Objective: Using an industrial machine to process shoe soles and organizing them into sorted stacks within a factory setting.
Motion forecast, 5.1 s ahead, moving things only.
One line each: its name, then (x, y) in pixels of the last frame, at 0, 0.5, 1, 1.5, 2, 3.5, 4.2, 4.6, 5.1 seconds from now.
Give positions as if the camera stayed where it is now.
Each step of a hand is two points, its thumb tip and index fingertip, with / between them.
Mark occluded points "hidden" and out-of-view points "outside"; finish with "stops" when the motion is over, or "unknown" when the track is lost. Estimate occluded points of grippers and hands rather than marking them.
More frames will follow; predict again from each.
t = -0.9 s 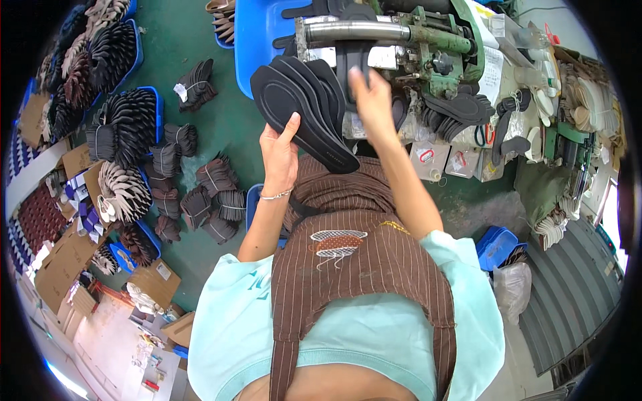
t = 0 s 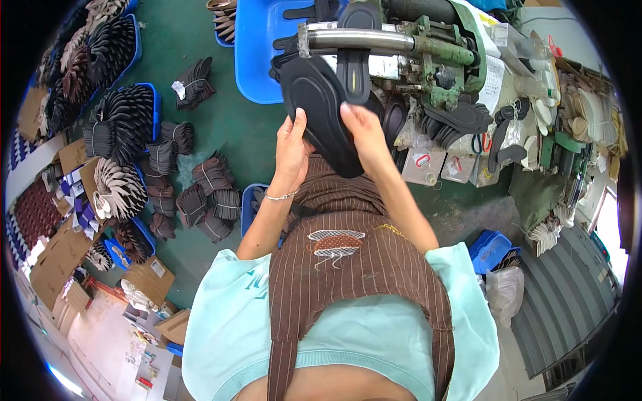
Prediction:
small stack of black insoles: (321, 112) (347, 99) hidden hidden hidden hidden hidden hidden hidden
pair of black insoles: (390, 118) (390, 118) (381, 114) (363, 128) (382, 89) hidden hidden hidden hidden
large stack of black insoles: (456, 119) (456, 119) (456, 119) (456, 119) (456, 119) (469, 121) (465, 136) (342, 134) (272, 122)
left hand: (300, 109)/(315, 104) (316, 114)/(303, 102) (322, 130)/(315, 120) unknown
right hand: (353, 99)/(347, 111) (347, 98)/(344, 104) (373, 128)/(398, 131) (370, 152)/(376, 142) (355, 110)/(363, 104) (455, 133)/(462, 134) (462, 211)/(478, 147) (372, 188)/(411, 133) (374, 150)/(393, 123)

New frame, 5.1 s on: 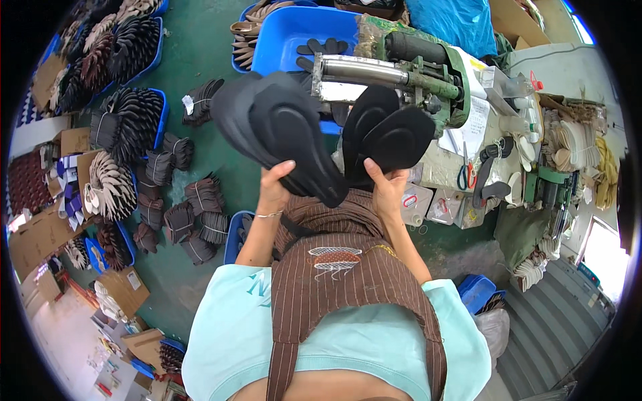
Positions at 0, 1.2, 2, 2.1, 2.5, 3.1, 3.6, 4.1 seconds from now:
large stack of black insoles: (281, 130) (288, 124) (281, 132) (283, 133) (290, 122) (277, 123) (294, 120) (288, 117)
black insole: (393, 142) (330, 34) hidden hidden hidden hidden hidden hidden
black insole: hidden hidden (357, 128) (359, 115) (356, 78) hidden hidden hidden
black insole: hidden hidden hidden hidden hidden (364, 105) (355, 62) hidden
black insole: hidden hidden hidden hidden hidden hidden (322, 121) (337, 130)
left hand: (289, 166)/(290, 138) (299, 157)/(295, 133) (276, 168)/(298, 142) (277, 168)/(300, 144) (310, 154)/(305, 131) (289, 148)/(301, 131) (319, 153)/(306, 127) (311, 148)/(306, 129)
right hand: (366, 165)/(384, 143) (331, 153)/(340, 136) (350, 138)/(353, 132) (353, 124)/(356, 115) (324, 139)/(321, 134) (364, 114)/(364, 106) (328, 140)/(331, 128) (335, 147)/(338, 146)

